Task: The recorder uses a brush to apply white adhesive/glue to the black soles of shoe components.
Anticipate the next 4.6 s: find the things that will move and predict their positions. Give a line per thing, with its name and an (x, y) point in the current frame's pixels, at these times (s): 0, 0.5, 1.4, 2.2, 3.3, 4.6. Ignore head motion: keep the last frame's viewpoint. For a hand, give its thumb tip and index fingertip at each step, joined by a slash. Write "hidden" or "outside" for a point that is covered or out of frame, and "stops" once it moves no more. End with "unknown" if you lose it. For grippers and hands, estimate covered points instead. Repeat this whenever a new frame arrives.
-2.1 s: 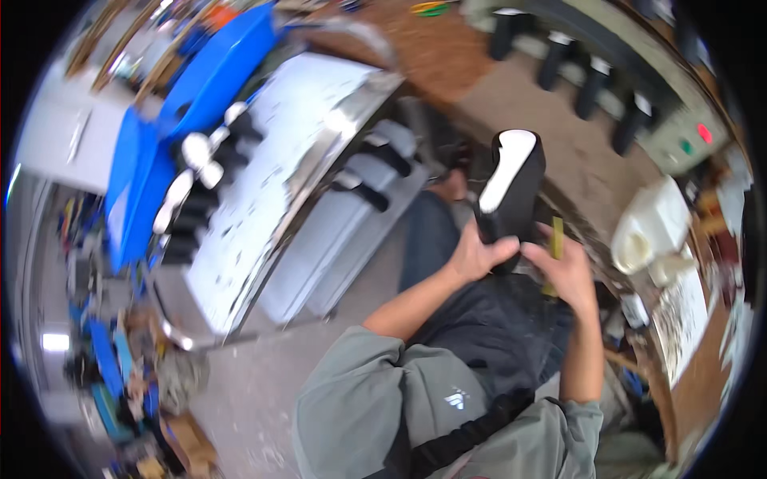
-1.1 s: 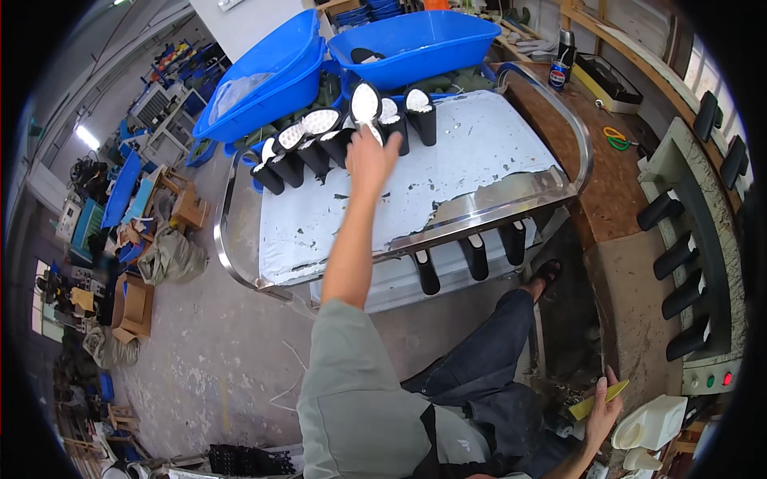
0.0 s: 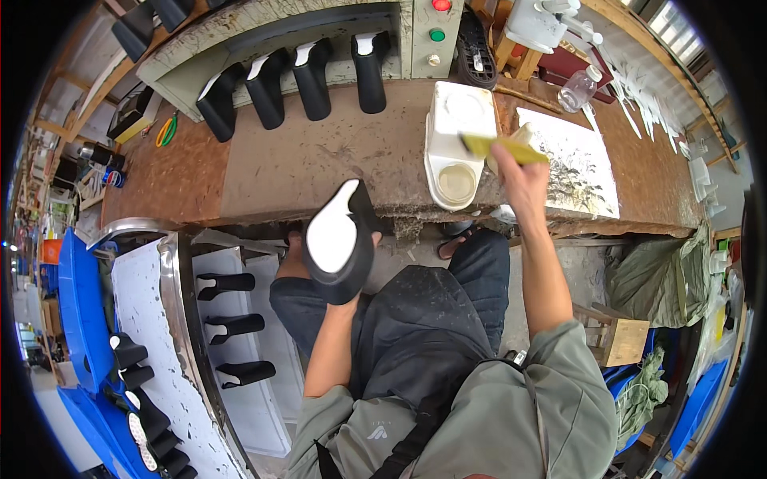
yellow glue brush: (503, 148) (479, 193) (489, 224) (481, 342) (471, 389) (511, 377)
black and white wedge sole: (340, 239) (387, 270) (409, 310) (395, 320) (403, 326) (407, 339)
left hand: (376, 236)/(351, 218) (375, 259)/(366, 240) (405, 313)/(372, 292) (385, 319)/(351, 316) (392, 315)/(366, 287) (418, 328)/(419, 278)
right hand: (495, 147)/(493, 146) (471, 194)/(471, 188) (479, 230)/(478, 213) (464, 350)/(463, 335) (460, 397)/(455, 379) (507, 385)/(500, 372)

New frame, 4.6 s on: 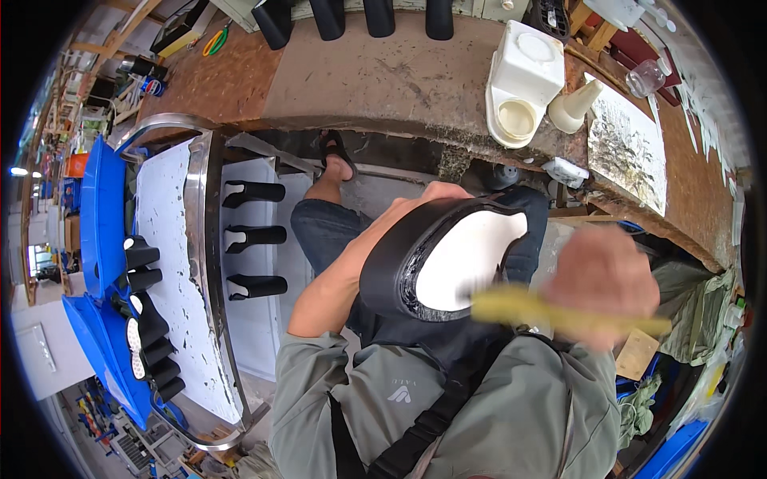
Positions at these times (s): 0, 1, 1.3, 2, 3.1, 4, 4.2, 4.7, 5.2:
yellow glue brush: (563, 314) (542, 136) (569, 156) (544, 193) (545, 340) (615, 353) (577, 302) (586, 154) (523, 185)
black and white wedge sole: (446, 257) (411, 164) (435, 162) (448, 203) (409, 184) (393, 158) (384, 158) (416, 200) (396, 133)
left hand: (460, 248)/(472, 196) (398, 187)/(410, 159) (434, 208)/(437, 174) (435, 272)/(449, 236) (431, 282)/(393, 160) (365, 191)/(371, 125) (355, 186)/(365, 123) (350, 185)/(418, 169) (370, 142)/(421, 115)
right hand: (557, 323)/(553, 303) (532, 133)/(529, 133) (566, 150)/(563, 154) (517, 212)/(525, 176) (537, 338)/(550, 317) (601, 371)/(601, 355) (588, 292)/(582, 286) (548, 211)/(529, 144) (508, 172)/(498, 172)

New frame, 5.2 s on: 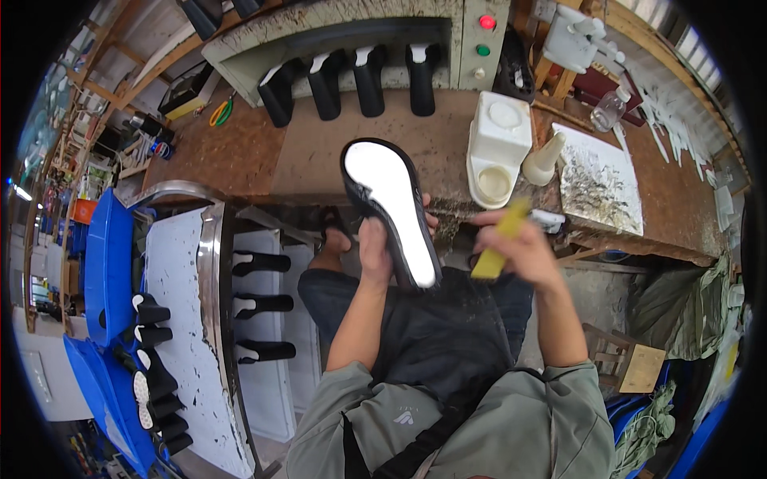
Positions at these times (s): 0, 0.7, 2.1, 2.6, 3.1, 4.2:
yellow glue brush: (501, 239) (470, 218) (403, 219) (439, 226) (515, 150) (516, 194)
black and white wedge sole: (391, 211) (291, 321) (271, 390) stops
black and white wedge sole: (151, 310) (151, 310) (158, 292) (199, 252) (198, 258) (435, 261)
black and white wedge sole: (153, 335) (153, 335) (152, 320) (179, 279) (200, 301) (184, 307)
left hand: (370, 220)/(409, 191) (340, 337)/(320, 333) (170, 299)/(159, 300) (206, 263)/(193, 270) (198, 281)/(177, 272) (440, 255)/(420, 229)
right hand: (486, 231)/(478, 232) (459, 191)/(451, 204) (388, 201)/(388, 213) (436, 216)/(429, 216) (517, 152)/(513, 140) (509, 193)/(507, 190)

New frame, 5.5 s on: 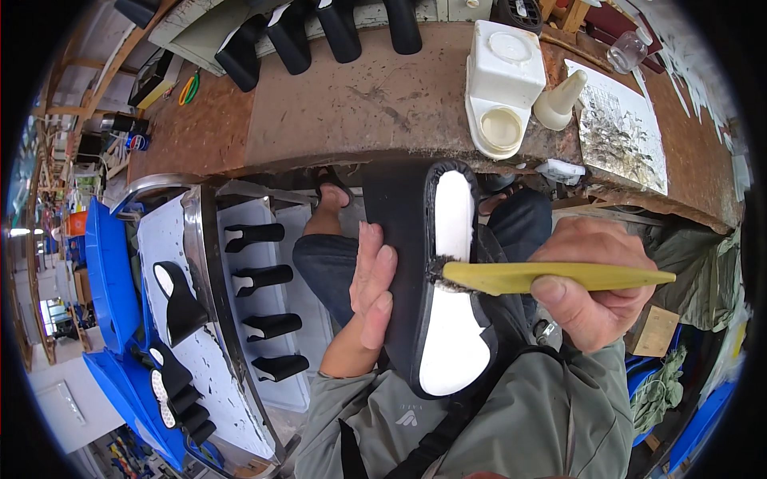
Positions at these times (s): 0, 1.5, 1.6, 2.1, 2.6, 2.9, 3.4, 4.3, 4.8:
yellow glue brush: (551, 277) (519, 376) (520, 378) (527, 381) (545, 341) (536, 366) (566, 226) (531, 302) (538, 326)
black and white wedge sole: (437, 278) (446, 283) (452, 288) (459, 319) (447, 319) (436, 298) (344, 226) (425, 261) (417, 248)
left hand: (424, 278)/(379, 245) (432, 264)/(407, 228) (438, 271)/(418, 226) (465, 313)/(474, 251) (461, 322)/(471, 267) (454, 297)/(465, 240) (326, 254)/(364, 179) (420, 333)/(436, 266) (415, 317)/(422, 239)
right hand: (530, 281)/(538, 258) (503, 381)/(500, 358) (506, 388)/(503, 362) (521, 394)/(506, 374) (531, 377)/(526, 352) (543, 353)/(529, 344) (580, 223)/(568, 206) (509, 315)/(512, 282) (520, 332)/(529, 306)

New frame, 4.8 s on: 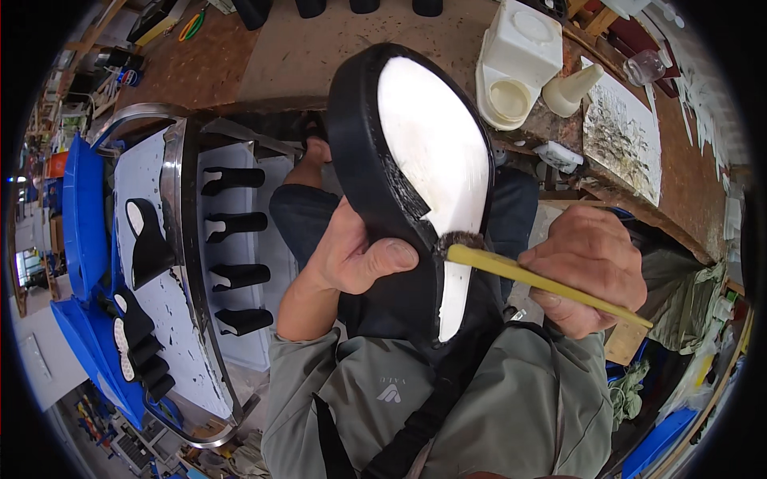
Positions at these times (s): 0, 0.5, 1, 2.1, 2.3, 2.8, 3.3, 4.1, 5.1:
yellow glue brush: (545, 284) (558, 225) (529, 361) (594, 98) (559, 181) (454, 173) (542, 153) (678, 107) (474, 148)
black and white wedge sole: (419, 186) (369, 171) (350, 154) (399, 181) (399, 160) (406, 110) hidden hidden hidden
left hand: (411, 259)/(424, 180) (376, 273)/(381, 163) (340, 222)/(336, 115) (367, 225)/(415, 177) (396, 219)/(393, 140) (345, 109)/(387, 86) unknown
right hand: (524, 290)/(539, 260) (552, 271)/(550, 244) (539, 356)/(526, 353) (555, 109)/(532, 81) (539, 176)/(530, 148) (432, 145)/(435, 171) (519, 143)/(495, 127) (674, 78)/(665, 83) (477, 140)/(464, 131)

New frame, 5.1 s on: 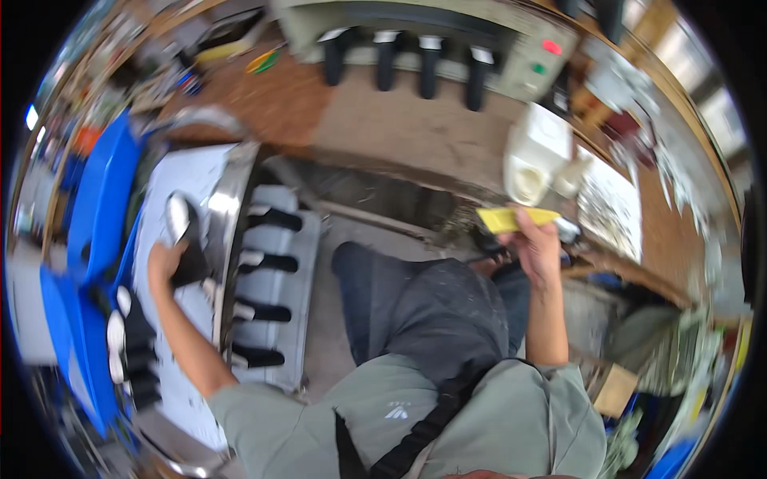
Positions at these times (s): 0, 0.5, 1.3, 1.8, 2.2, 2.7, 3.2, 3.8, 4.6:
yellow glue brush: (516, 219) (558, 203) (555, 202) (576, 201) (590, 220) (575, 277) (560, 310) (557, 345) (565, 345)
black and white wedge sole: (186, 239) (428, 203) (471, 234) (485, 261) (479, 277) (480, 276) (492, 269) (497, 288) (494, 323)
left hand: (184, 244)/(164, 250) (462, 219)/(437, 192) (470, 235)/(455, 203) (472, 259)/(471, 224) (460, 279)/(463, 242) (465, 274)/(456, 255) (471, 265)/(466, 249) (481, 274)/(482, 242) (498, 312)/(515, 278)
right hand: (521, 213)/(510, 207) (554, 201)/(554, 197) (549, 199)/(546, 200) (574, 199)/(571, 197) (578, 223)/(579, 213) (560, 279)/(565, 264) (545, 314)/(552, 298) (541, 352)/(547, 331) (561, 356)/(549, 340)

